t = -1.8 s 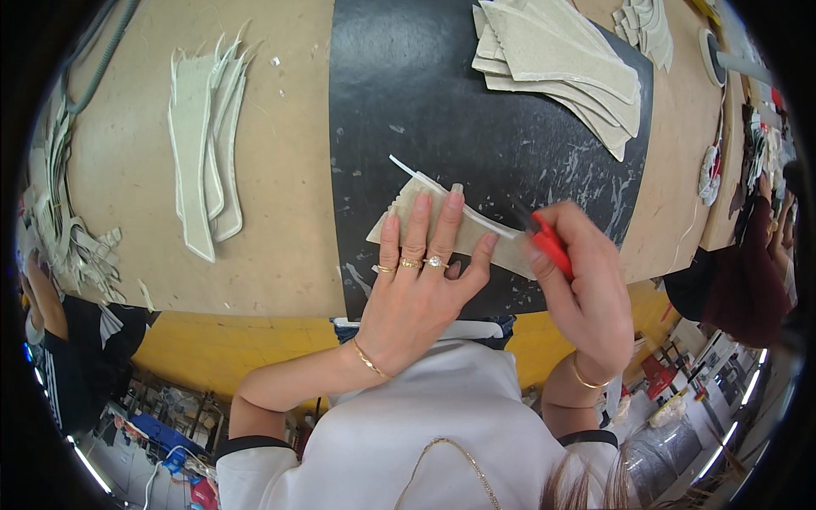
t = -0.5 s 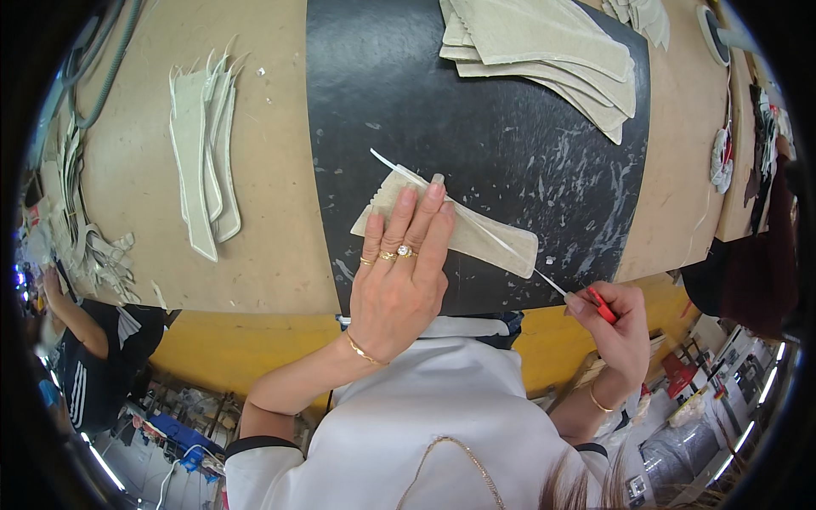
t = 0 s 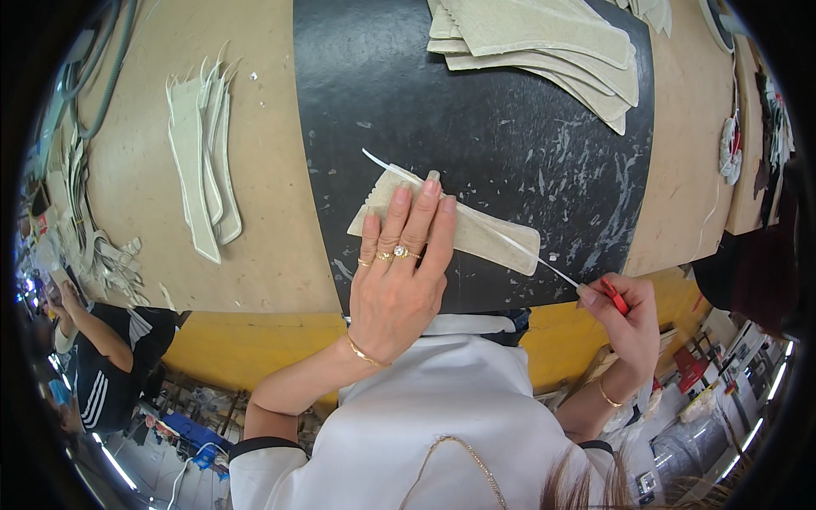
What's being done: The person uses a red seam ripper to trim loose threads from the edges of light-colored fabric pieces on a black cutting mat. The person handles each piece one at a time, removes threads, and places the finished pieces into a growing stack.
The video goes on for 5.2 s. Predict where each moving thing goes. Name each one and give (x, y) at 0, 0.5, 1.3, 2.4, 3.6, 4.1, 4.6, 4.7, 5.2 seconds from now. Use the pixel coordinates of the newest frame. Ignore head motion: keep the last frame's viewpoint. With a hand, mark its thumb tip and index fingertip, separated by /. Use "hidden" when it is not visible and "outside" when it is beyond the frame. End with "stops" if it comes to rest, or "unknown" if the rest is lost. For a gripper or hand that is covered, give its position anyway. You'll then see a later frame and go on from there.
red thread snips: (613, 296) (670, 276) (522, 243) (588, 260) (559, 220) (566, 209) (549, 191) (545, 191) (517, 277)
beige fabric piece: (442, 226) (442, 223) (442, 221) (439, 229) (409, 231) stops
thin white tape strip: (523, 250) (545, 230) (483, 214) (520, 239) (496, 197) (497, 201) (500, 192) (500, 191) (503, 206)
left hand: (418, 257)/(447, 201) (420, 254)/(468, 213) (448, 264)/(469, 216) (440, 262)/(492, 227) (455, 267)/(469, 211) (451, 268)/(470, 211) (454, 249)/(467, 200) (457, 243)/(469, 198) (448, 233)/(471, 190)
right hand: (583, 293)/(583, 305) (626, 261)/(649, 250) (512, 253)/(523, 230) (572, 256)/(592, 264) (535, 223)/(554, 205) (543, 217)/(555, 202) (542, 201)/(558, 193) (543, 202)/(555, 191) (533, 254)/(520, 218)

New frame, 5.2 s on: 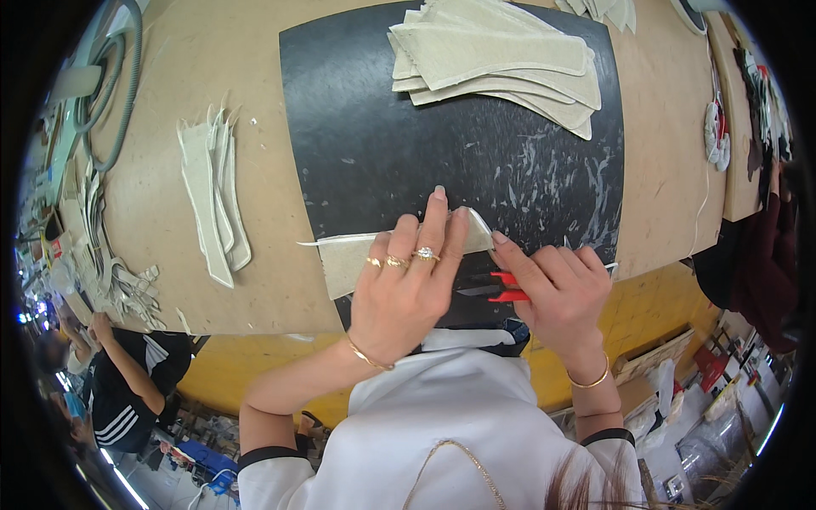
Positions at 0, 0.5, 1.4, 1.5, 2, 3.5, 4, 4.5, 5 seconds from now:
red thread snips: (502, 287) (499, 291) (478, 281) (475, 273) (668, 273) (454, 219) (449, 218) (440, 228) (434, 264)
beige fabric piece: (403, 251) (403, 252) (400, 241) (400, 232) (430, 243) (448, 246) (449, 248) (456, 248) (467, 259)
thin white tape strip: (483, 222) (482, 225) (480, 214) (476, 208) (532, 190) (421, 211) (416, 213) (398, 222) (410, 237)
left hand: (436, 251)/(452, 210) (431, 248)/(453, 209) (410, 235)/(466, 200) (407, 228)/(466, 195) (409, 211)/(375, 186) (407, 251)/(393, 217) (401, 251)/(392, 217) (401, 274)/(389, 231) (430, 297)/(411, 253)
right hand: (517, 265)/(499, 231) (517, 267)/(497, 236) (504, 274)/(491, 226) (497, 273)/(489, 220) (644, 285)/(666, 246) (447, 228)/(467, 231) (445, 224)/(467, 229) (444, 234)/(459, 233) (443, 274)/(449, 257)

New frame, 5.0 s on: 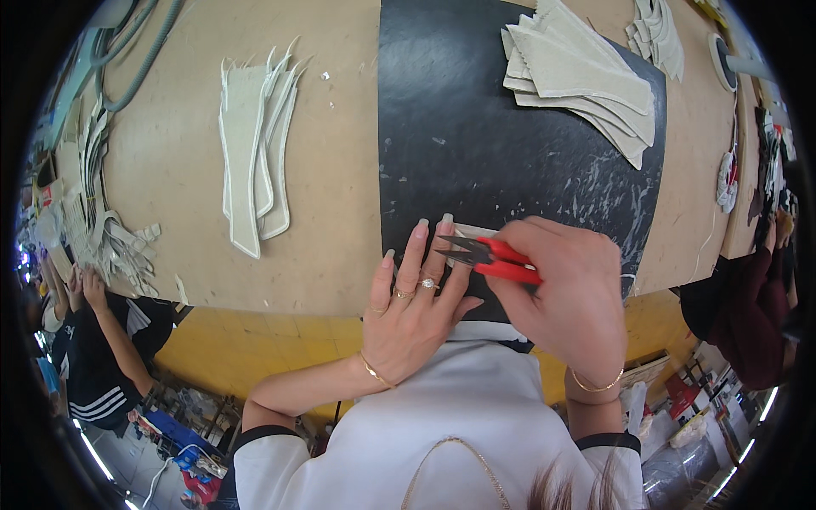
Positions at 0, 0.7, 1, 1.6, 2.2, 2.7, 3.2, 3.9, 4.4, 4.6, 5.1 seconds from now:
red thread snips: (497, 259) (643, 276) (640, 267) (640, 303) (626, 290) (628, 283) (634, 259) (646, 313) (635, 258) (633, 254) (630, 250)
beige fabric piece: (513, 258) (508, 259) (508, 251) (501, 247) (497, 246) stops
thin white tape strip: (477, 229) (542, 255) (543, 248) (555, 263) (553, 258) (562, 256) (579, 246) (610, 278) (589, 247) (590, 245) (598, 242)
left hand: (469, 291)/(460, 244) (465, 277)/(450, 228) (488, 283)/(465, 233) (478, 291)/(475, 219) (499, 302)/(493, 231) (500, 298)/(508, 232) (510, 292)/(528, 240) (512, 299)/(520, 244) (517, 285)/(518, 234) (518, 278)/(516, 233) (511, 271)/(539, 237)
right hand: (505, 270)/(513, 254) (617, 272)/(630, 286) (613, 268)/(630, 277) (615, 304)/(625, 302) (603, 287)/(619, 297) (606, 281)/(620, 290) (613, 257)/(629, 269) (619, 305)/(630, 293) (614, 253)/(627, 266) (613, 248)/(626, 262) (615, 243)/(628, 262)

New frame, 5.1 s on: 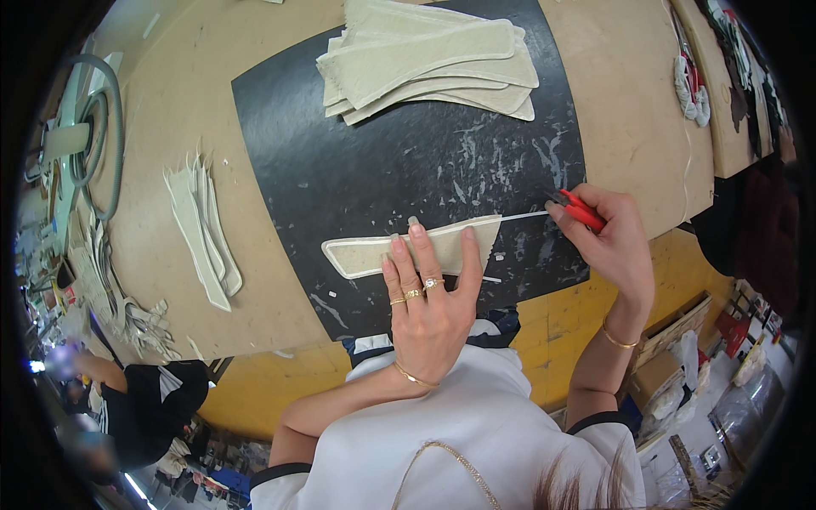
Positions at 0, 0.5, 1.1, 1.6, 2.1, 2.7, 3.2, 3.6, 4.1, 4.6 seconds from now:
red thread snips: (578, 210) (584, 232) (574, 207) (601, 208) (677, 27) (470, 165) (506, 147) (526, 153) (536, 183) (511, 124)
beige fabric piece: (416, 250) (414, 250) (414, 252) (415, 250) (389, 213) (396, 235) (395, 242) (398, 257) (339, 287) (212, 237)
thin white tape strip: (516, 217) (519, 227) (516, 215) (529, 212) (504, 90) (468, 122) stops
left hand: (445, 271)/(462, 230) (452, 287)/(459, 232) (472, 269)/(477, 226) (468, 255)/(491, 216) (393, 224)/(411, 171) (407, 234)/(417, 180) (411, 263)/(393, 218) (411, 277)/(398, 243) (340, 290)/(330, 261) (381, 97)/(372, 67)
right hand: (556, 208)/(581, 224) (557, 233)/(579, 234) (552, 212)/(574, 214) (584, 213)/(605, 215) (654, 34)/(671, 38) (460, 178)/(469, 146) (492, 155)/(507, 129) (507, 146)/(520, 118) (505, 160)/(531, 131) (515, 117)/(511, 84)

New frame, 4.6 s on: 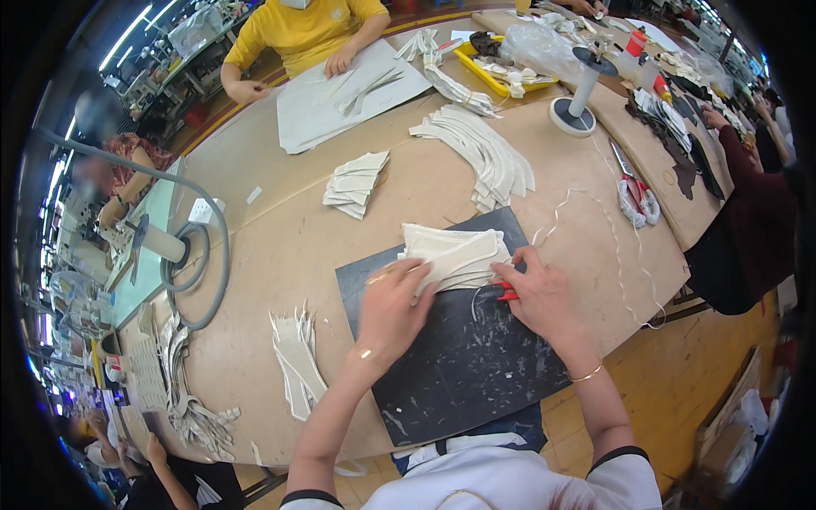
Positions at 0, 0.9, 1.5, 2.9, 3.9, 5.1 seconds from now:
red thread snips: (505, 292) (517, 282) (517, 297) (518, 380) (598, 423) (573, 118)
beige fabric piece: (449, 259) (372, 334) (431, 353) stops
thin white tape strip: (481, 293) (481, 293) (488, 281) (486, 356) (483, 412) (470, 422)
left hand: (429, 288)/(422, 270) (377, 349)/(374, 338) (451, 386)/(451, 374) (490, 378)/(504, 369) (402, 385)/(406, 388) (424, 401)/(424, 396)
right hand: (507, 287)/(501, 267) (519, 285)/(503, 269) (517, 292)/(515, 285) (520, 374)/(513, 361) (581, 437)/(581, 426) (585, 122)/(585, 122)

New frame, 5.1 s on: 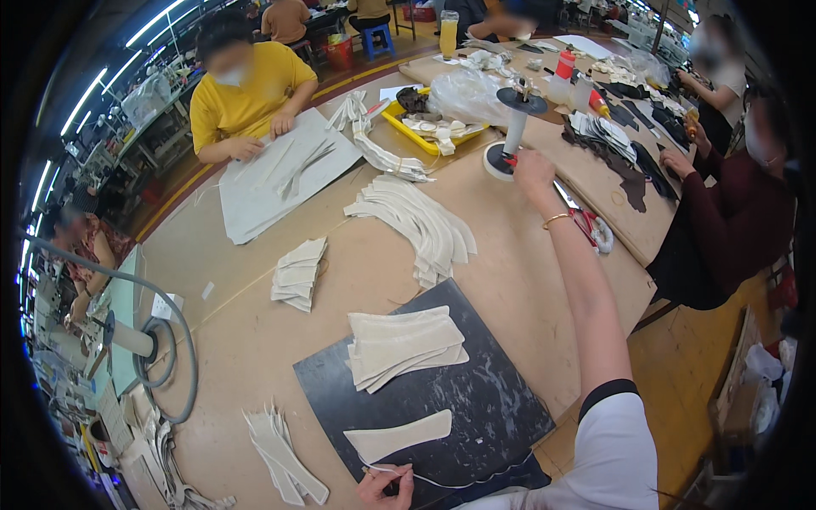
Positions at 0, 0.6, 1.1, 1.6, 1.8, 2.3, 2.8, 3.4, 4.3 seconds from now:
red thread snips: (510, 161) (752, 345) (676, 393) (505, 436) (449, 462) (441, 456) (450, 471) (421, 467) (432, 473)
thin white tape strip: (453, 486) (467, 485) (442, 472) (435, 470) (419, 474) (427, 464) (421, 487) (407, 500) (400, 482)
left hand: (405, 472)/(404, 468) (383, 465)/(382, 468) (396, 471)/(398, 470) (461, 485)/(457, 476) (452, 485)/(447, 479) (446, 489)/(430, 467) (415, 488)/(406, 476) (412, 501)/(403, 487) (382, 487)/(385, 476)
right hand: (522, 162)/(522, 161) (748, 345)/(751, 340) (699, 470)/(696, 479) (489, 450)/(479, 436) (433, 486)/(415, 465) (429, 474)/(431, 476) (426, 485)/(420, 479) (417, 492)/(420, 493) (422, 489)/(413, 477)

